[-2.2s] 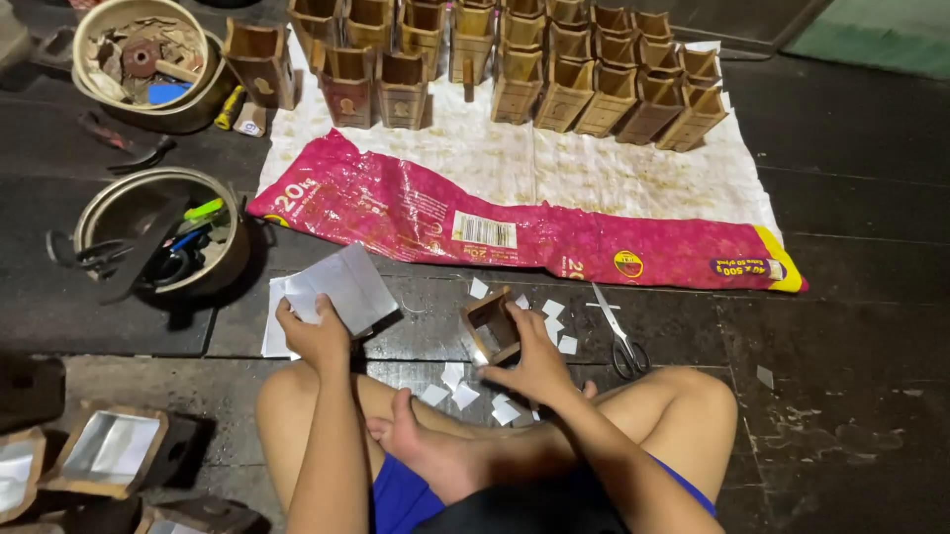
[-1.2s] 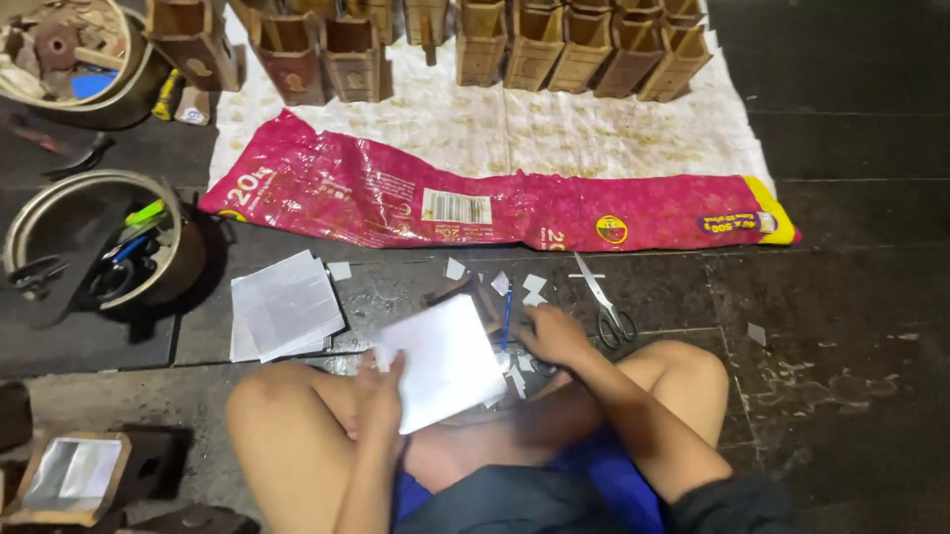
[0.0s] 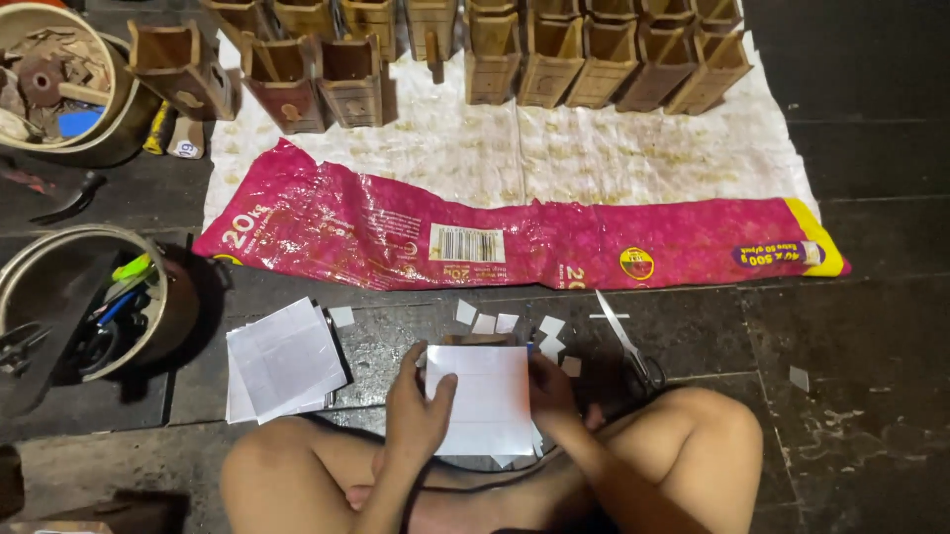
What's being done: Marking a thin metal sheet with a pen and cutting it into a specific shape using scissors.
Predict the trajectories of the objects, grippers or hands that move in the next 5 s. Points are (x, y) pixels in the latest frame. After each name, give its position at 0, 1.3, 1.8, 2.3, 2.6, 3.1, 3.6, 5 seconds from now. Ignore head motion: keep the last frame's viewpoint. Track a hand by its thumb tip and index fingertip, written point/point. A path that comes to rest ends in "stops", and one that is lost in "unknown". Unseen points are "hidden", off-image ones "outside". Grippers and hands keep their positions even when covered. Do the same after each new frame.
square thin metal sheet: (479, 399) (476, 408) (480, 408) (487, 414) stops
blue pen: hidden (492, 344) (546, 375) (559, 369) stops
left hand: (448, 383)/(424, 344) (444, 382)/(430, 352) (444, 386)/(433, 352) (446, 384)/(442, 360) (444, 376)/(444, 364) stops
right hand: (519, 375)/(515, 371) (482, 350)/(482, 342) (519, 371)/(524, 367) stops

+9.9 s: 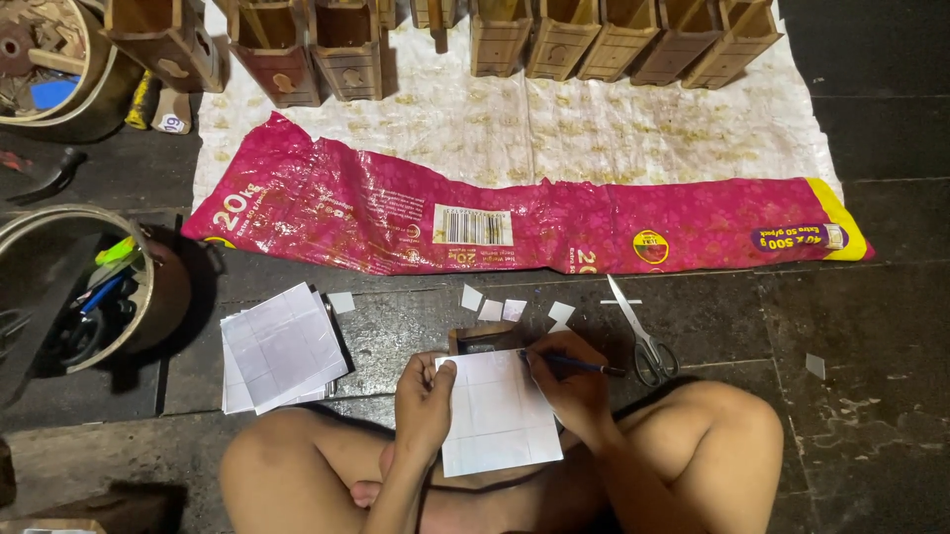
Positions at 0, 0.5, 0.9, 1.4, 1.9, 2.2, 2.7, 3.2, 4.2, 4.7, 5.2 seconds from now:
blue pen: (574, 363) (572, 362) (574, 361) (573, 358) (572, 356) (570, 355) (591, 378) (503, 367) (498, 362) (533, 374) (593, 416)
right hand: (531, 362)/(534, 354) (533, 362)/(534, 354) (534, 364)/(532, 354) (531, 361)/(533, 352) (532, 361)/(533, 352) (532, 358)/(533, 350) (539, 358)/(555, 349) (471, 364)/(469, 368) (466, 361)/(466, 365) (489, 356)/(488, 354) (545, 403)/(550, 422)

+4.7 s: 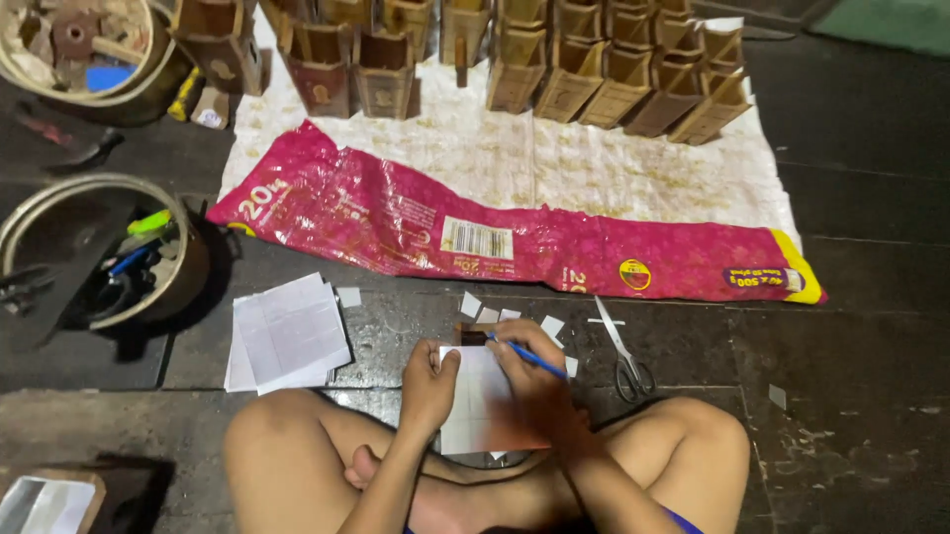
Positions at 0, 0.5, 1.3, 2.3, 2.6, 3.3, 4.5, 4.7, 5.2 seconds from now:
square thin metal sheet: (491, 399) (495, 388) (491, 332) (491, 317) (492, 319) (495, 320) (490, 321) stops
blue pen: (534, 359) (581, 412) (571, 374) (574, 366) (578, 366) (582, 361) (583, 384) stops
right hand: (497, 341)/(495, 340) (537, 398)/(541, 417) (517, 365)/(527, 349) (525, 356)/(529, 355) (526, 357)/(531, 356) (522, 356)/(529, 350) (530, 374)/(535, 367) stops

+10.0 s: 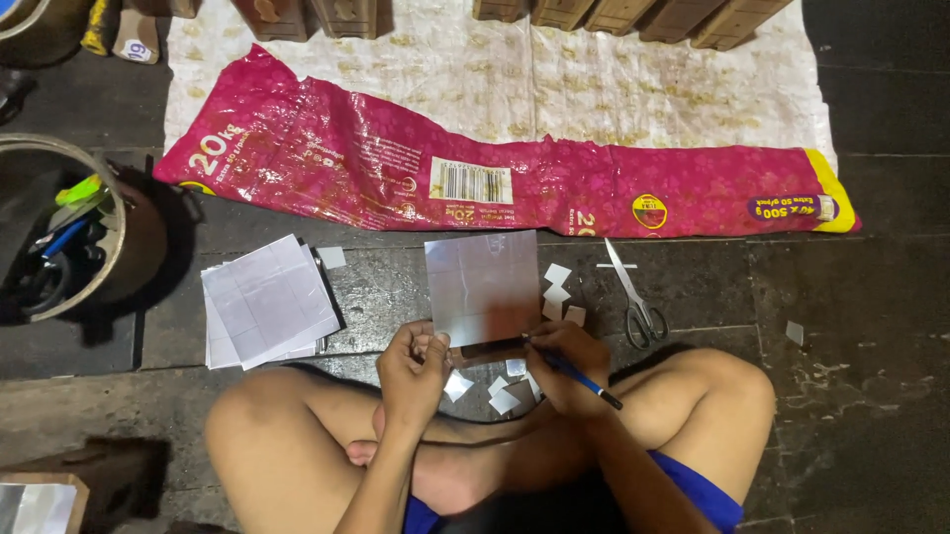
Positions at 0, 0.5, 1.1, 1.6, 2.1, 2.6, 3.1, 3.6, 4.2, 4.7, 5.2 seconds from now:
blue pen: (576, 375) (574, 367) (574, 361) (600, 358) (516, 365) (598, 355) (515, 357) (511, 366) (507, 365) (505, 362) (575, 323)
right hand: (526, 344)/(530, 343) (525, 345)/(530, 342) (522, 344)/(528, 337) (539, 335)/(546, 333) (464, 359)/(466, 354) (551, 302)/(565, 312) (468, 347)/(474, 344) (456, 357)/(459, 357) (458, 356)/(461, 358) (454, 355)/(457, 357) (530, 310)/(535, 296)

